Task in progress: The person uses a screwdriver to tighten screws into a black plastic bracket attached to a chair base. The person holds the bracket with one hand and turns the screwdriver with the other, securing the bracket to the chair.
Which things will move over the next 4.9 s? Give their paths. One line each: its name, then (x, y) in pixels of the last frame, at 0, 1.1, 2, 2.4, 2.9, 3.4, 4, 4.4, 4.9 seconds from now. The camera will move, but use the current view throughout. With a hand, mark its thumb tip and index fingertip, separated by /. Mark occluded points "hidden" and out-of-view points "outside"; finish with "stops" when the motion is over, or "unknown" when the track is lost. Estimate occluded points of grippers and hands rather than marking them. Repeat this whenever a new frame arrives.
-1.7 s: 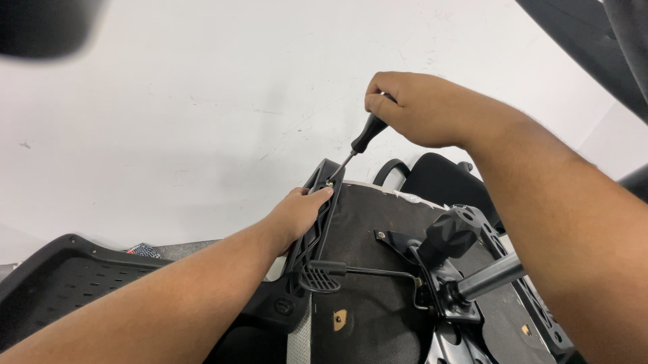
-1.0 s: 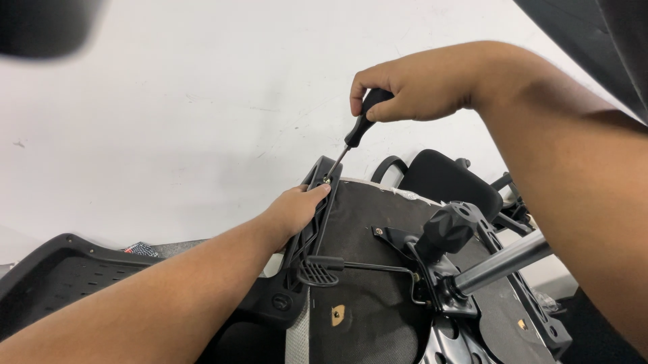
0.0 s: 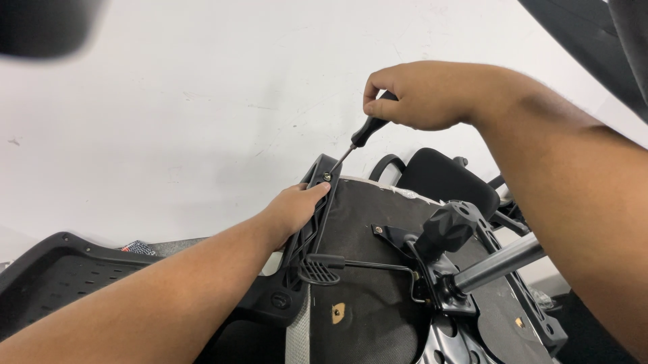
right hand: (371, 110)/(373, 104) (371, 132)/(360, 114) (380, 130)/(369, 107) (376, 115)/(382, 110) (368, 128)/(375, 113) (366, 122)/(373, 112) (377, 131)/(369, 115) (378, 124)/(381, 116) (379, 115)/(384, 108)

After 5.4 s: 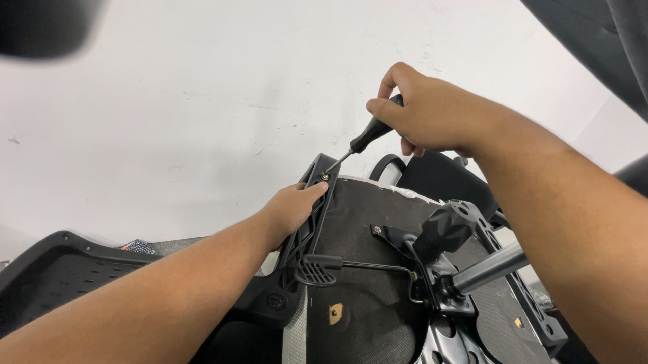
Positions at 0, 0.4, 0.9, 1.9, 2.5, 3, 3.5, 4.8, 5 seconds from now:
left hand: (321, 187)/(323, 201) (322, 186)/(326, 200) (322, 187)/(324, 201) (322, 186)/(324, 202) (323, 185)/(327, 200) (321, 187)/(325, 201) (322, 188)/(322, 201) (318, 185)/(304, 203) (318, 185)/(304, 201)
right hand: (370, 103)/(387, 103) (370, 97)/(373, 104) (390, 125)/(388, 117) (389, 138)/(377, 105) (375, 119)/(392, 117) (386, 107)/(393, 121) (379, 118)/(387, 116) (378, 134)/(378, 114) (385, 119)/(387, 126)

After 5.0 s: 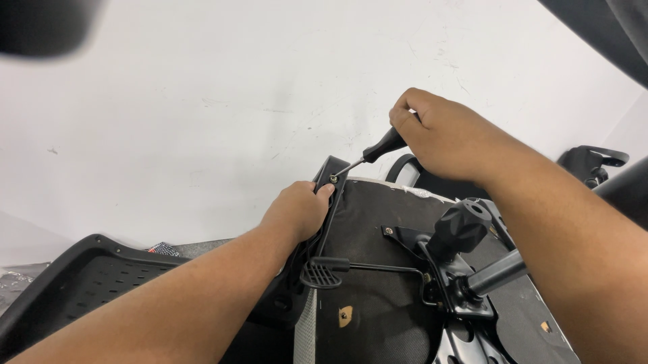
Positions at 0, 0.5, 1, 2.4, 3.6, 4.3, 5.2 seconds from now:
right hand: (392, 116)/(396, 123) (397, 128)/(403, 115) (403, 135)/(400, 118) (401, 125)/(413, 125) (399, 139)/(390, 115) (402, 120)/(409, 119) (400, 120)/(408, 124)

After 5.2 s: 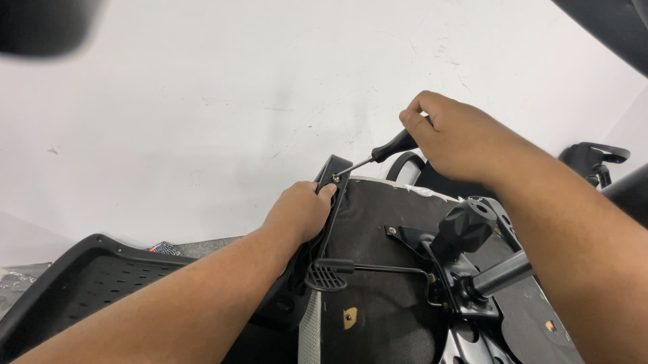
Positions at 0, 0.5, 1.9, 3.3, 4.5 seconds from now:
right hand: (404, 119)/(412, 124) (398, 138)/(388, 116) (408, 142)/(402, 129) (403, 126)/(413, 129) (396, 130)/(412, 129)

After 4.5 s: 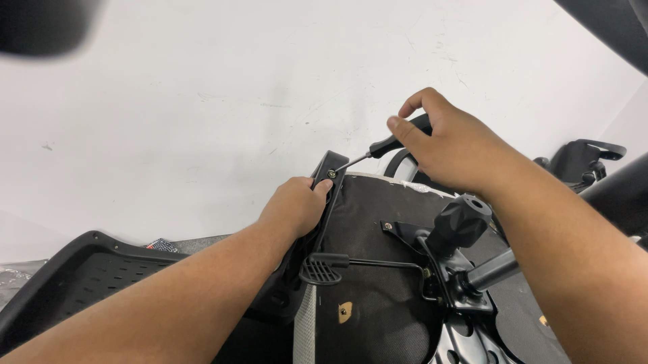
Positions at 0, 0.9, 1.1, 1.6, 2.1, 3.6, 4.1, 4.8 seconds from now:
black-handled screwdriver: (383, 147) (381, 149) (382, 148) (385, 151) (363, 245) (392, 246) stops
black plastic armrest bracket: (306, 237) (306, 236) (306, 236) (307, 237) (304, 237) (292, 229) (296, 224) (298, 229)
brass-colored screw: (331, 174) (331, 174) (331, 175) (333, 174) (329, 174) hidden hidden (320, 159)
left hand: (326, 182)/(314, 199) (326, 184)/(316, 204) (327, 185)/(317, 205) (327, 183)/(318, 206) (323, 184)/(315, 205) (319, 171)/(309, 171) (325, 171)/(312, 165) (326, 154)/(317, 157)
right hand: (393, 126)/(408, 126) (406, 130)/(415, 128) (396, 131)/(392, 116) (404, 138)/(392, 103) (347, 244)/(374, 201) (382, 235)/(363, 230) (384, 230)/(365, 231) (383, 228)/(365, 231)

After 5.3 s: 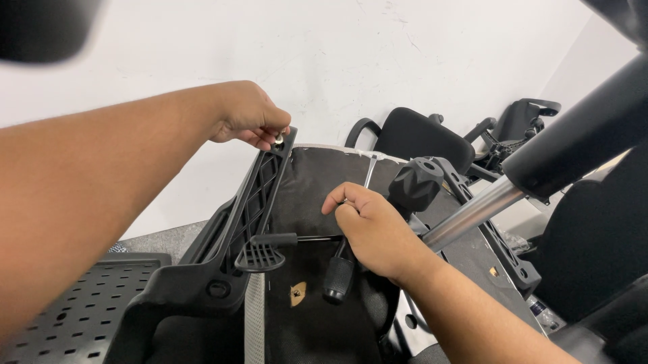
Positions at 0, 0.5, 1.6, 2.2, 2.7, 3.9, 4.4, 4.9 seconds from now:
black-handled screwdriver: (351, 225) (369, 204) (366, 276) stops
black plastic armrest bracket: (246, 215) (246, 215) (246, 215) (254, 221) (251, 213) hidden hidden (239, 182)
brass-colored screw: (278, 139) (316, 153) (315, 168) (299, 178) (394, 262) outside outside hidden
left hand: (285, 127)/(281, 135) (317, 139)/(313, 150) (304, 167)/(295, 147) (274, 179)/(249, 190) (262, 177)/(236, 184) unknown
right hand: (344, 211)/(326, 215) (361, 185)/(348, 178) (317, 171)/(312, 170) (307, 184)/(306, 174) (406, 278)/(406, 259) outside outside outside

